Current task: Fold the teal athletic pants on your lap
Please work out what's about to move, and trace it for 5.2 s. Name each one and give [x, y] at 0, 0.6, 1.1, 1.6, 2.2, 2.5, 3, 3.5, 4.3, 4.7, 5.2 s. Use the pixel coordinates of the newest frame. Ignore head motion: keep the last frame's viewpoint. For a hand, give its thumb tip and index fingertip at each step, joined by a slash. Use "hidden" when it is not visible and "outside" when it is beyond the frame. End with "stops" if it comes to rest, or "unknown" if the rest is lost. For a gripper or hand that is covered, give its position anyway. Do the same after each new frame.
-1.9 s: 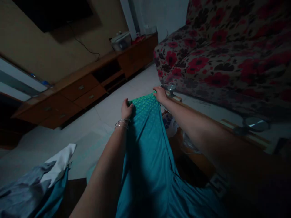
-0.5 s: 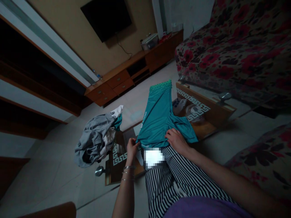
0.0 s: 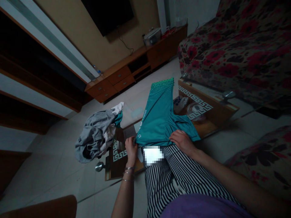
left hand: [135, 144]/[135, 138] [132, 145]/[133, 139] [166, 145]/[171, 141] [165, 145]/[169, 145] [163, 147]/[168, 142] [161, 146]/[167, 143] [158, 146]/[163, 146] [192, 146]/[193, 142] [187, 140]/[189, 141] [182, 136]/[184, 138] [188, 144]/[191, 142]
right hand: [171, 140]/[169, 141] [178, 133]/[176, 133] [182, 116]/[179, 114] [181, 113]/[182, 113] [193, 134]/[194, 134] [198, 132]/[199, 134] [198, 141]/[201, 143] [181, 118]/[180, 115] [182, 113]/[180, 114] [182, 117]/[181, 117] [184, 116]/[182, 115]

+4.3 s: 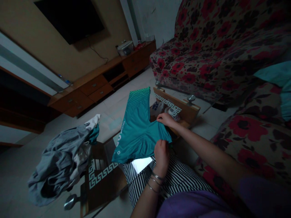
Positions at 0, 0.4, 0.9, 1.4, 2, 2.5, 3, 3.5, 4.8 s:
teal athletic garment: [138, 128] [138, 128] [138, 128] [140, 129] [136, 133] [127, 136] [127, 134] [126, 134] [133, 133]
left hand: [165, 145]/[168, 145] [159, 144]/[161, 145] [167, 149]/[169, 146] [136, 147]/[138, 144] [110, 155]/[109, 158] [124, 141]/[124, 140] [136, 139]/[138, 140] [138, 137]/[139, 139] [114, 152]/[110, 147]
right hand: [158, 120]/[157, 120] [159, 124]/[158, 123] [160, 122]/[159, 121] [165, 123]/[163, 122] [160, 131]/[158, 129] [154, 118]/[153, 119] [154, 95]/[155, 95] [153, 92]/[153, 92] [151, 98]/[155, 95]

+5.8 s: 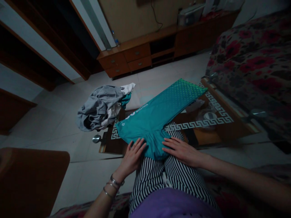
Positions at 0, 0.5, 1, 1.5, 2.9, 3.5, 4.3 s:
left hand: [138, 154]/[147, 144] [146, 156]/[148, 148] [137, 135]/[137, 141] [137, 140]/[133, 131] [141, 122]/[141, 123] [147, 140]/[147, 130] [161, 135]/[164, 125]
right hand: [176, 154]/[162, 151] [169, 152]/[165, 153] [152, 122]/[153, 124] [159, 123]/[160, 117] [162, 122]/[161, 121] [158, 139]/[155, 130] [196, 85]/[203, 84]

